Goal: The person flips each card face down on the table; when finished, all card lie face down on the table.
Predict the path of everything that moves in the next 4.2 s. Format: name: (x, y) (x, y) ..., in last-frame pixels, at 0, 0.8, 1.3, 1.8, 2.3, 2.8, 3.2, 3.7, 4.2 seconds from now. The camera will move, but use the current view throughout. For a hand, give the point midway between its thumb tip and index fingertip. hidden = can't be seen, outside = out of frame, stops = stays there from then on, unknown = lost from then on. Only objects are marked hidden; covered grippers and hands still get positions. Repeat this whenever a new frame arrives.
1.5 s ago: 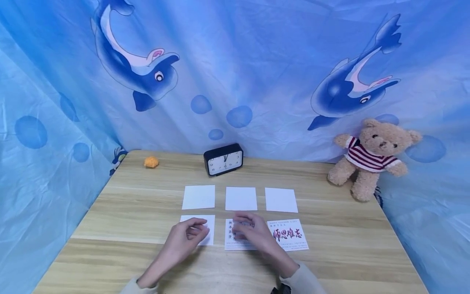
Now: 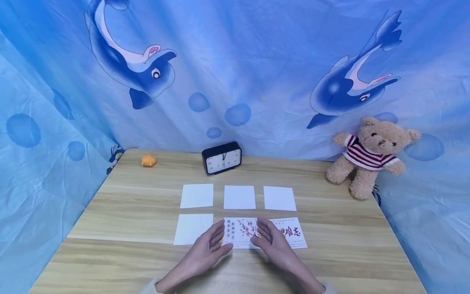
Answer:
right hand: (251, 229) (258, 227) (258, 232) (258, 230) (257, 227) (248, 222) (240, 224) (233, 231) (242, 227)

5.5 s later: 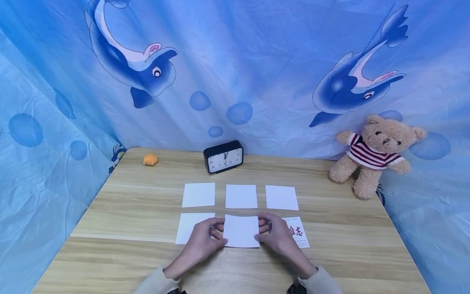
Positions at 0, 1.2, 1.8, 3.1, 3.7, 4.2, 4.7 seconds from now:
left hand: (221, 234) (221, 233) (239, 231) (273, 236) (275, 238) stops
right hand: (252, 229) (252, 228) (268, 223) (302, 230) stops

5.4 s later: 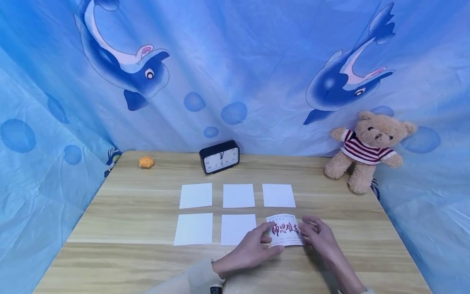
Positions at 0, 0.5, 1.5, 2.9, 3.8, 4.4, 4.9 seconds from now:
left hand: (276, 238) (277, 240) (280, 230) (267, 222) (262, 228) (263, 231) (262, 236)
right hand: (298, 223) (301, 220) (291, 217) (294, 224) stops

